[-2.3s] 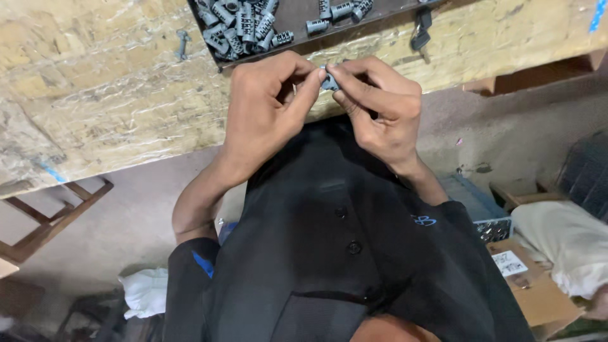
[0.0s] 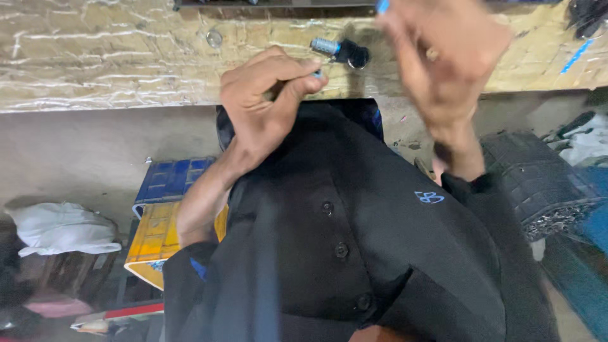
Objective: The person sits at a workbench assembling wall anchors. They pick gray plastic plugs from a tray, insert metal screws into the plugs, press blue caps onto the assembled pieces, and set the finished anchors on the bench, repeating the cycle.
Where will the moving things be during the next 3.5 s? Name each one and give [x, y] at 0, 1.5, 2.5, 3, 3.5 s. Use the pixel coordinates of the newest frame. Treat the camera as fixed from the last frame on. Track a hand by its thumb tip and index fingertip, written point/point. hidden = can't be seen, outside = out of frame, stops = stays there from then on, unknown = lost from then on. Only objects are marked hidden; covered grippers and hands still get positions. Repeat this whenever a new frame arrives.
round blue cap: hidden [339, 114] [297, 77] [286, 70] [286, 65]
black keys with blue-capped gray plug: [342, 50] [342, 50] [323, 68] [322, 71] [351, 58]
left hand: [314, 74]/[310, 64] [340, 116]/[349, 102] [295, 77]/[309, 71] [285, 74]/[296, 59] [287, 72]/[294, 58]

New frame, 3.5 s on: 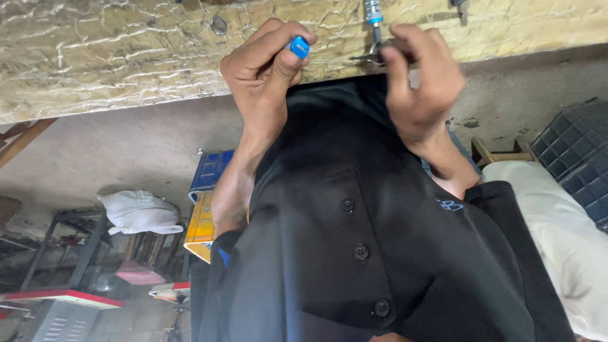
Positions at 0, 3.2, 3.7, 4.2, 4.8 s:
left hand: [298, 55]/[309, 38] [298, 47]/[309, 39] [229, 1]/outside [243, 19]/[251, 26] [315, 73]/[310, 76]
right hand: [382, 42]/[392, 28] [321, 58]/[318, 45] unknown

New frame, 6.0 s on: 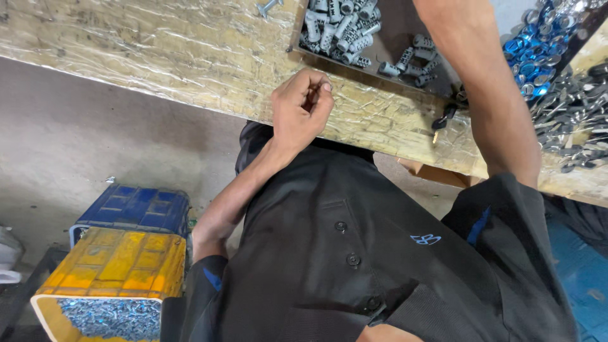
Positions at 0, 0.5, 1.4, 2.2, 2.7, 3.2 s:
small silver metal insert: hidden hidden [389, 108] hidden hidden [371, 112]
left hand: [329, 83]/[325, 85] [330, 75]/[330, 77] [381, 104]/[390, 103] [390, 122]/[392, 123] [352, 123]/[354, 126] [367, 109]/[369, 117]

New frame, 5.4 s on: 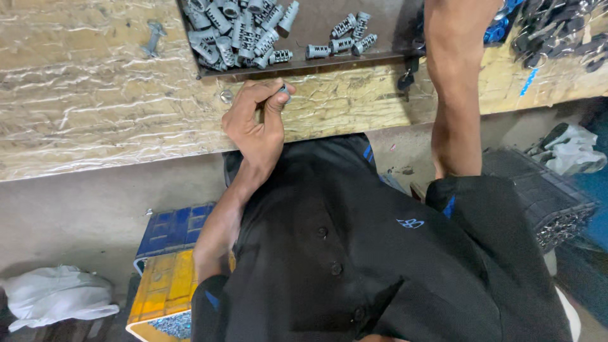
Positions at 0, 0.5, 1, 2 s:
gray slotted plug: [284, 90] [277, 89] [294, 106] hidden
left hand: [282, 87]/[279, 86] [273, 89]/[271, 82] [289, 103]/[287, 97] [357, 162]/[360, 159]

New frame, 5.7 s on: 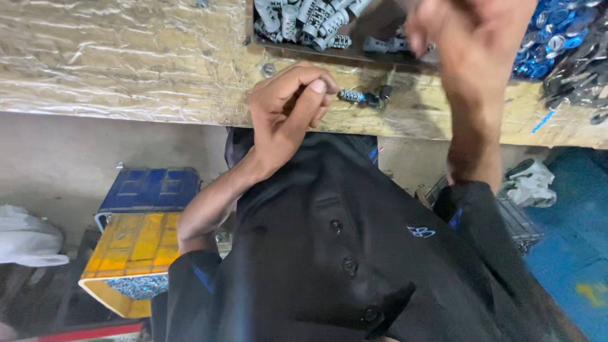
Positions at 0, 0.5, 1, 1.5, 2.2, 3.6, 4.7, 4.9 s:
small silver metal insert: hidden [361, 114] [361, 132] [355, 138] [354, 135] [353, 126] hidden hidden
left hand: [321, 84]/[331, 89] [346, 117]/[346, 117] [351, 133]/[351, 135] [345, 140]/[342, 140] [347, 134]/[345, 135] [347, 127]/[345, 129] [313, 80]/[309, 76] [317, 69]/[310, 60]
right hand: [410, 32]/[408, 35] [369, 114]/[362, 115] [369, 131]/[365, 130] [363, 139]/[358, 137] [359, 133]/[359, 132] [359, 126]/[356, 127] unknown

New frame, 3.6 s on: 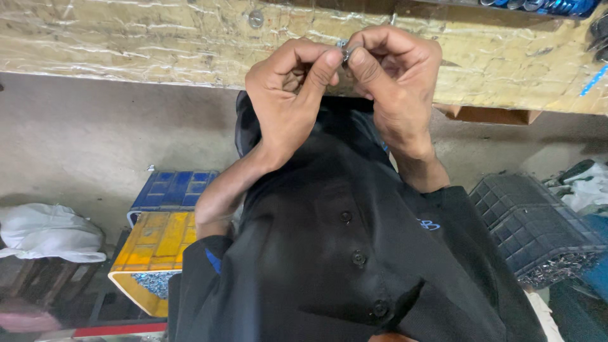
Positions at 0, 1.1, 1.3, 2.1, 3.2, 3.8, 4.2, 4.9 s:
small silver metal insert: [345, 56] hidden hidden hidden [335, 42] [318, 46] [331, 53] [329, 30]
left hand: [337, 54]/[336, 60] [300, 10]/[295, 6] outside [365, 4]/[384, 3] [326, 46]/[334, 45] [309, 42]/[317, 51] [322, 46]/[330, 55] [318, 27]/[328, 41]

